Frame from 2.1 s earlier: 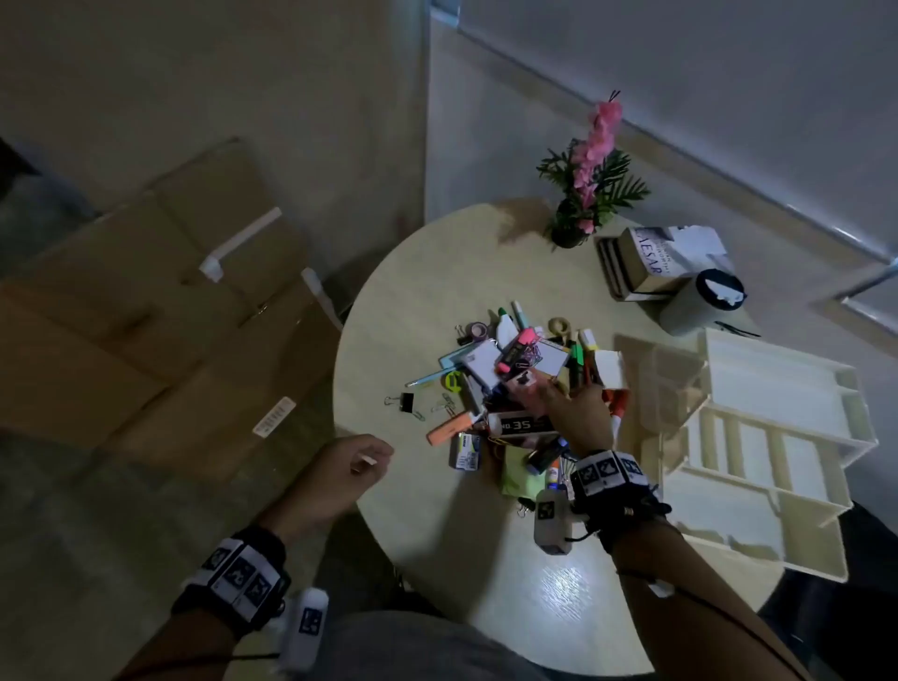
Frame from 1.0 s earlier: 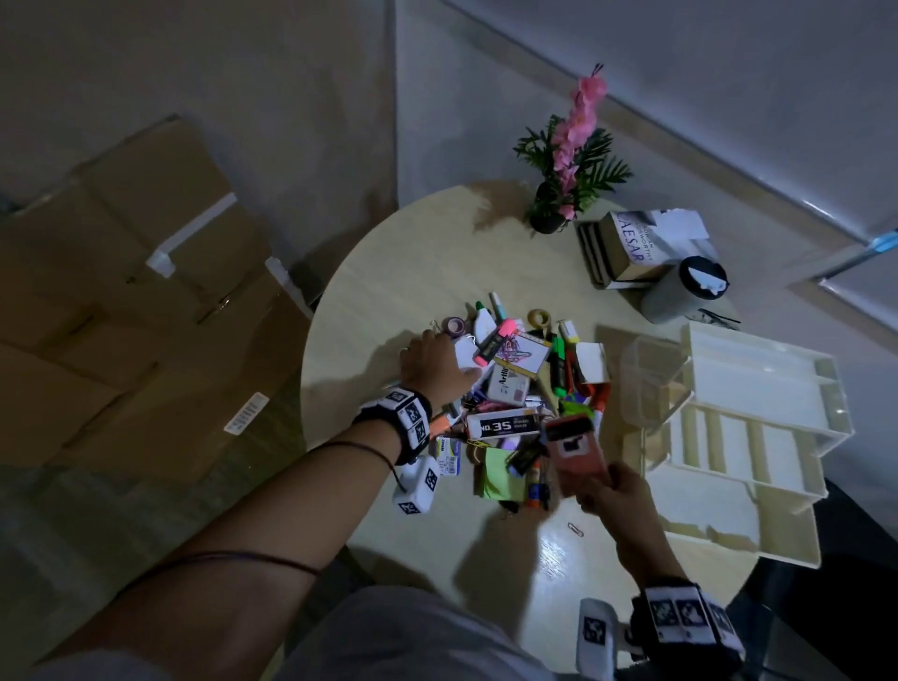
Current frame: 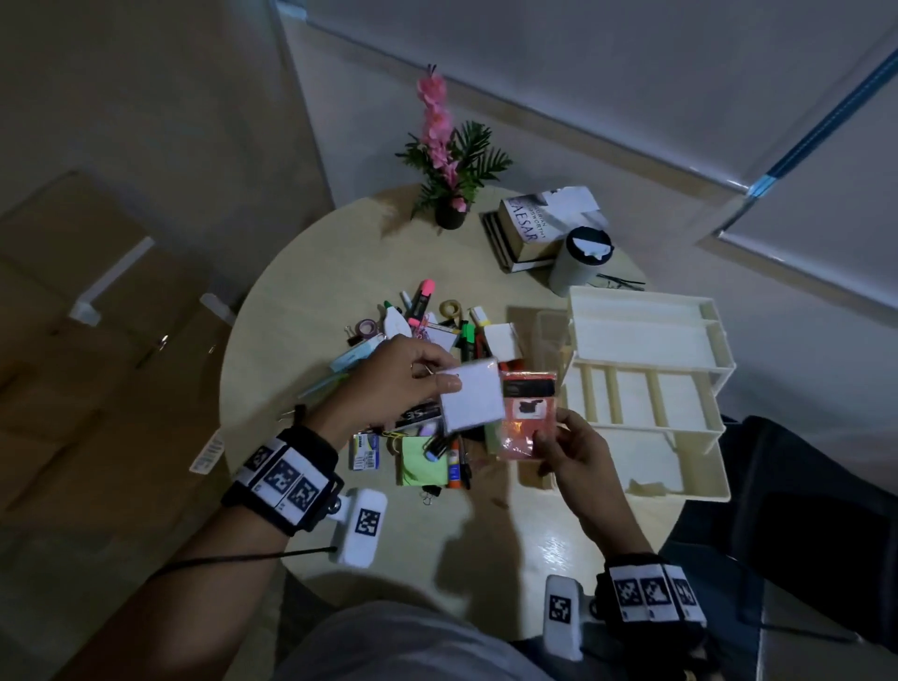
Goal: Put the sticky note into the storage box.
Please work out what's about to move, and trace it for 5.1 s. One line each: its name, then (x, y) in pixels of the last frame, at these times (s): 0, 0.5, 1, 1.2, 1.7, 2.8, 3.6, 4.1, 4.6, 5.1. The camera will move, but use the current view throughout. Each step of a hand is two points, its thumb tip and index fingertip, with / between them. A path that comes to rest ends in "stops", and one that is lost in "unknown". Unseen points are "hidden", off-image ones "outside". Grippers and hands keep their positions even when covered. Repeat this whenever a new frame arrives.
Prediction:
pink sticky note pack: (528, 416) (591, 476) (601, 474) (574, 464) (569, 471) hidden hidden hidden hidden hidden
wrapped white sticky note pad: (471, 395) (592, 458) (594, 449) (572, 443) (571, 443) hidden hidden hidden hidden hidden
green sticky note pad: (422, 461) (422, 461) (422, 461) (422, 461) (422, 461) (427, 477) (424, 384) (459, 382) (493, 404) (510, 408)
plain white sticky note pad: (501, 341) (501, 341) (501, 341) (501, 341) (501, 341) (502, 338) (482, 357) hidden hidden hidden
yellow-edged sticky note pad: (439, 338) (439, 338) (439, 338) (439, 338) (439, 338) (439, 338) (439, 338) (440, 341) (441, 343) (456, 349)
left hand: (456, 380)/(459, 371) (581, 446)/(569, 430) (564, 473)/(549, 470) (564, 473)/(548, 471) (544, 486)/(530, 466) (421, 472)/(423, 450) (411, 362)/(412, 353) (454, 354)/(448, 341) (428, 347)/(444, 323) (458, 331)/(469, 325)
right hand: (541, 430)/(535, 420) (606, 468)/(597, 464) (609, 454)/(603, 469) (581, 442)/(583, 458) (578, 449)/(595, 460) (501, 348)/(512, 345) (486, 355)/(494, 350) (472, 366)/(462, 369) (504, 399)/(504, 389) (523, 402)/(523, 393)

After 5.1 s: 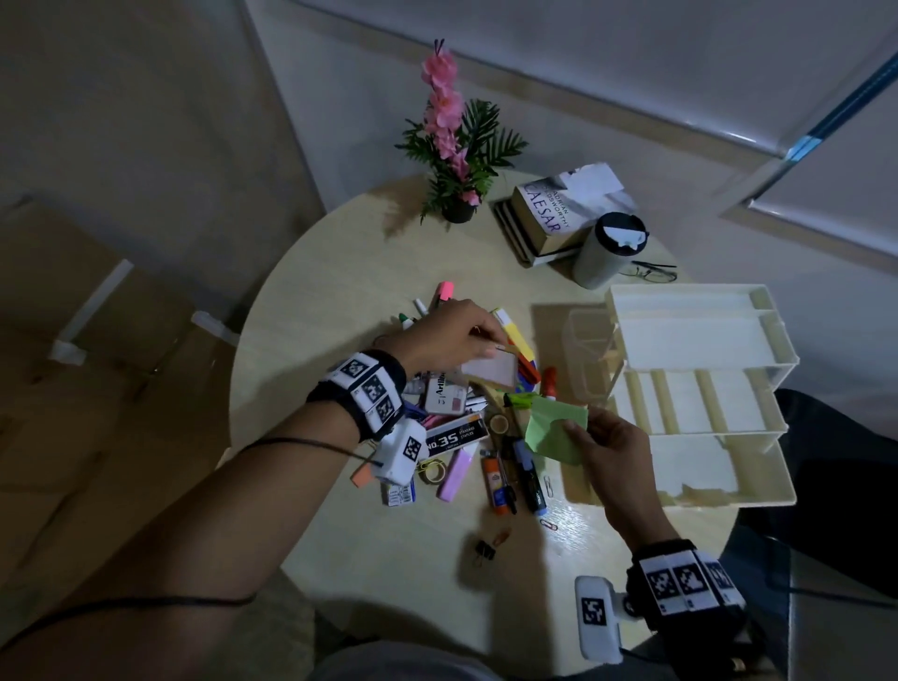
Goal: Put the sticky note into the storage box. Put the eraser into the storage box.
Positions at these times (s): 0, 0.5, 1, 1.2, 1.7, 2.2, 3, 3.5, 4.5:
green sticky note pad: (556, 430) (603, 463) hidden hidden hidden hidden hidden hidden hidden
yellow-edged sticky note pad: (490, 369) (566, 451) (675, 483) (658, 466) (622, 457) stops
white Artline box: (446, 395) (446, 395) (446, 395) (446, 395) (446, 395) (446, 395) (438, 383) (437, 390) (701, 484)
left hand: (492, 351)/(503, 341) (578, 429)/(578, 414) (632, 470)/(610, 459) (615, 475)/(599, 468) (611, 478)/(601, 475) (536, 506)/(531, 496) (375, 488)/(379, 484) (407, 440)/(405, 432) (537, 402)/(532, 398)
right hand: (570, 423)/(568, 411) (608, 435)/(583, 433) (692, 472)/(684, 481) (670, 454)/(675, 466) (629, 441)/(646, 453) (635, 491)/(661, 499) (419, 411)/(450, 369) (415, 433)/(445, 365) (719, 483)/(710, 485)

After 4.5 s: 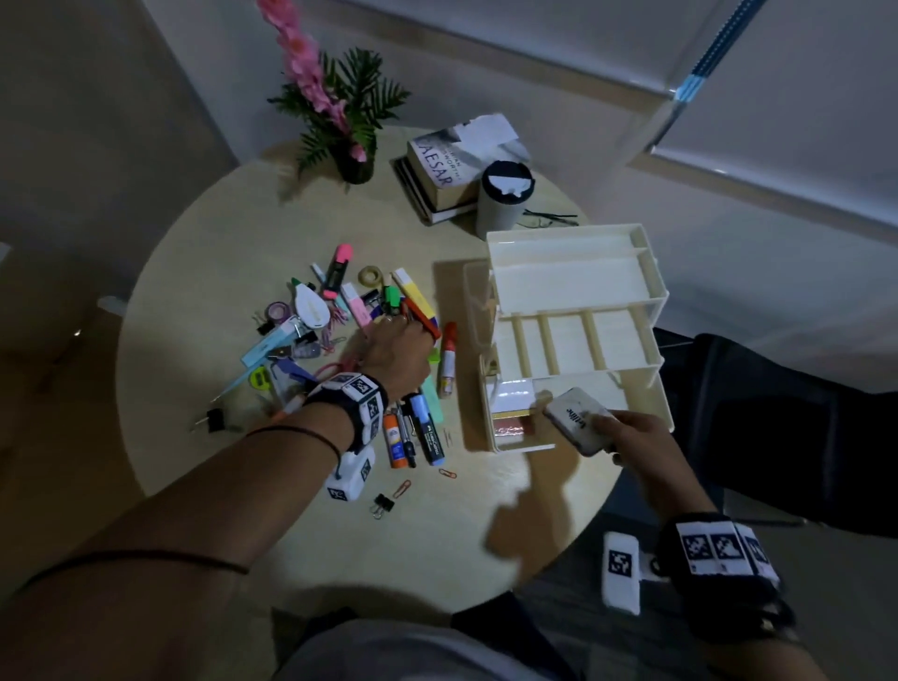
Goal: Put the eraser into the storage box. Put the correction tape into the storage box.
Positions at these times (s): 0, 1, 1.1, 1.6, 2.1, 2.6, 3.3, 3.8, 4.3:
white Artline box: (579, 420) (557, 396) stops
lime green correction tape: hidden (538, 415) (547, 424) (513, 388) (501, 387) (508, 385) stops
black and white No. 35 box: (345, 404) (345, 404) (345, 404) (345, 404) (345, 404) (345, 404) (336, 412) (318, 412) (400, 421)
left hand: (425, 355)/(422, 352) (541, 426)/(541, 420) (548, 434)/(549, 424) (517, 460)/(511, 438) (460, 466)/(460, 447) (331, 476)/(337, 466) (253, 465)/(259, 455) (303, 413)/(319, 406) (247, 395)/(279, 376)
right hand: (596, 417)/(588, 419) (557, 395)/(558, 427) (554, 405)/(541, 428) (525, 394)/(523, 396) (508, 384)/(528, 405) (476, 430)/(491, 442) (363, 430)/(348, 391) (314, 423)/(327, 390) (409, 412)/(389, 421)

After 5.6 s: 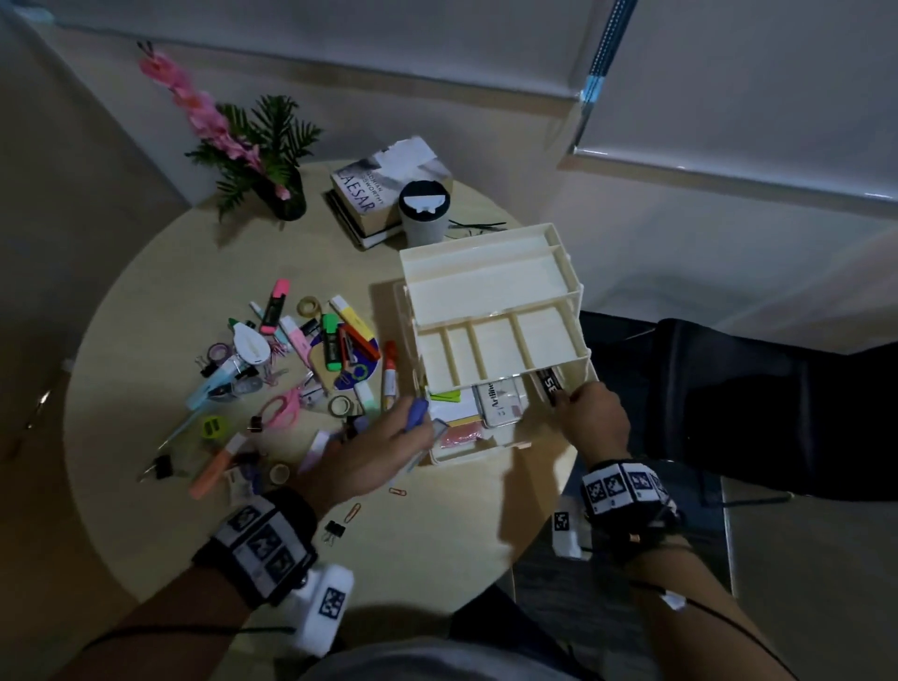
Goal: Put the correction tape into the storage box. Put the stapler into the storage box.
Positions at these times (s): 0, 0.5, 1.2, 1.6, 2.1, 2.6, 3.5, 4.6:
blue stapler: (418, 421) (522, 414) (519, 393) (534, 384) (547, 383) stops
red stapler: (359, 343) (359, 343) (359, 343) (359, 343) (359, 343) (359, 343) (348, 347) (392, 407)
left hand: (439, 429)/(425, 434) (510, 402)/(518, 415) (541, 401)/(533, 408) (551, 394)/(550, 402) (552, 390)/(550, 381) (376, 418)/(391, 407) (211, 459)/(219, 454) (350, 334)/(331, 309)
right hand: (557, 396)/(573, 411) (534, 420)/(530, 409) (554, 426)/(548, 422) (548, 429)/(555, 403) (545, 432)/(555, 403) (424, 416)/(425, 420) (326, 363)/(353, 371) (407, 392)/(386, 396)

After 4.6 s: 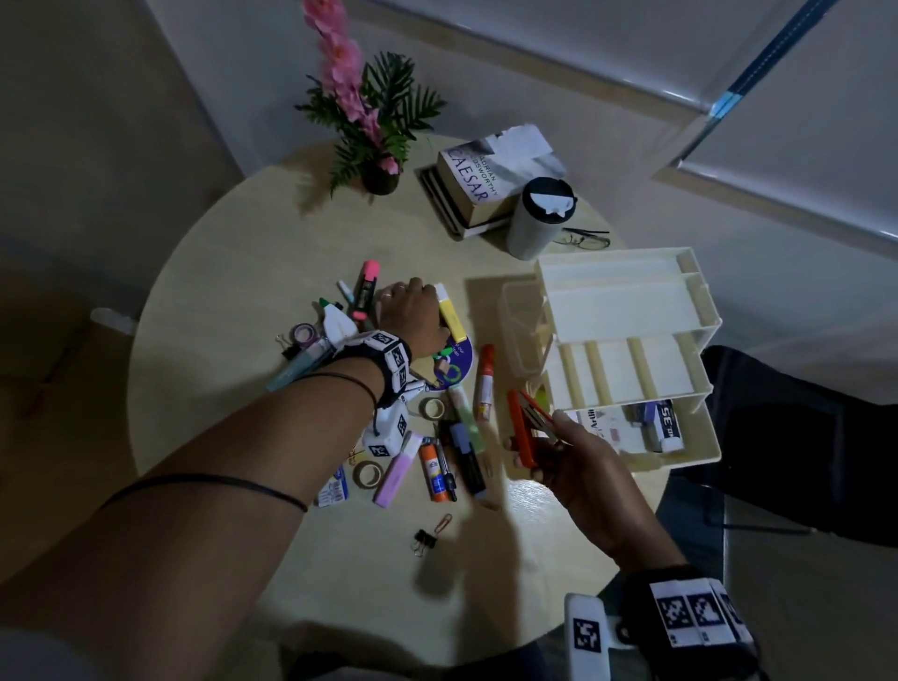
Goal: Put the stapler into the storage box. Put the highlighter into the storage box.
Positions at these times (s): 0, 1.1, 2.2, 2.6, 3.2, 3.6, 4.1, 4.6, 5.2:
red stapler: (529, 428) (590, 456) (633, 411) stops
green and black highlighter: hidden (444, 333) (524, 413) (606, 442) (675, 422) (695, 373) (661, 365) stops
left hand: (447, 331)/(426, 301) (415, 328)/(441, 314) (506, 440)/(511, 418) (594, 470)/(591, 442) (660, 429)/(665, 415) (619, 432)/(605, 396) (601, 449)/(596, 411) (602, 447)/(603, 411) (449, 474)/(458, 461)
right hand: (557, 417)/(523, 416) (622, 450)/(600, 460) (654, 405)/(653, 426) (638, 406)/(652, 439) (697, 436)/(690, 402) (709, 375)/(698, 380) (672, 359)/(667, 365) (664, 361)/(657, 360) (527, 403)/(538, 420)

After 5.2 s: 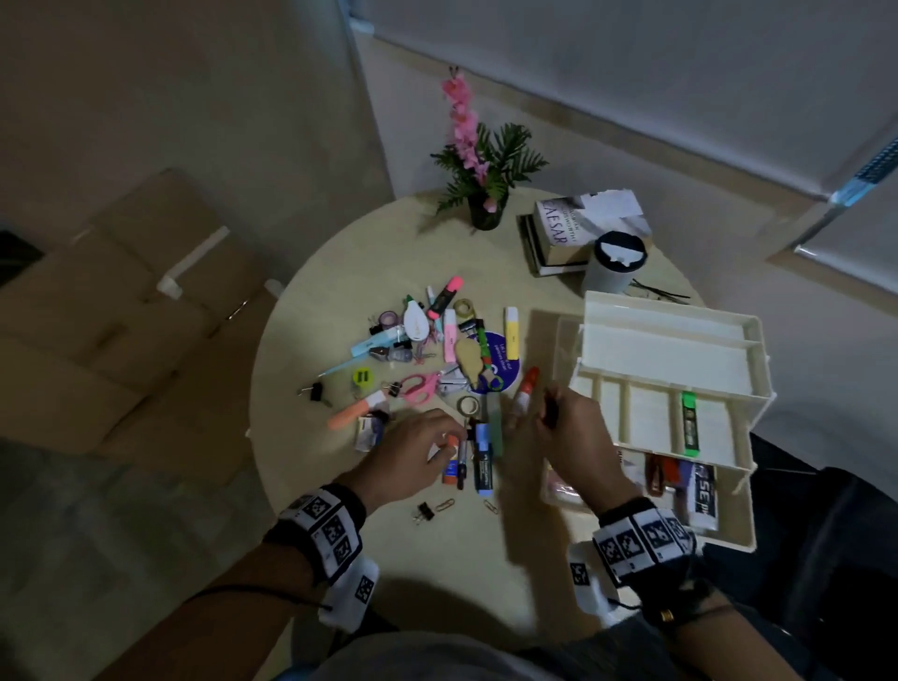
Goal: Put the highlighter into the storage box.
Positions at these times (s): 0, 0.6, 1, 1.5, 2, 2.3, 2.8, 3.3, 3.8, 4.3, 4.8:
pastel orange highlighter: (356, 410) (356, 410) (365, 402) (342, 395) (304, 427) (308, 423) (370, 390) (529, 348) (629, 338) stops
pastel blue highlighter: (377, 340) (377, 340) (377, 340) (377, 340) (365, 346) (383, 330) (422, 291) (651, 329) (753, 351) (721, 350) (703, 345)
left hand: (454, 446)/(465, 439) (346, 440)/(354, 435) (352, 415)/(352, 404) (339, 419)/(334, 406) (292, 448)/(297, 434) (298, 443)/(300, 429) (358, 416)/(361, 398) (516, 367)/(520, 355) (615, 339)/(620, 324) (604, 341)/(611, 330) (604, 343)/(612, 330)
right hand: (537, 407)/(539, 421) (462, 403)/(461, 411) (443, 421)/(430, 420) (408, 377)/(401, 374) (374, 351)/(365, 342) (368, 356)/(368, 344) (413, 303)/(406, 288) (669, 322)/(678, 320) (783, 349)/(788, 350) (759, 365)/(752, 356) (732, 351)/(723, 340)

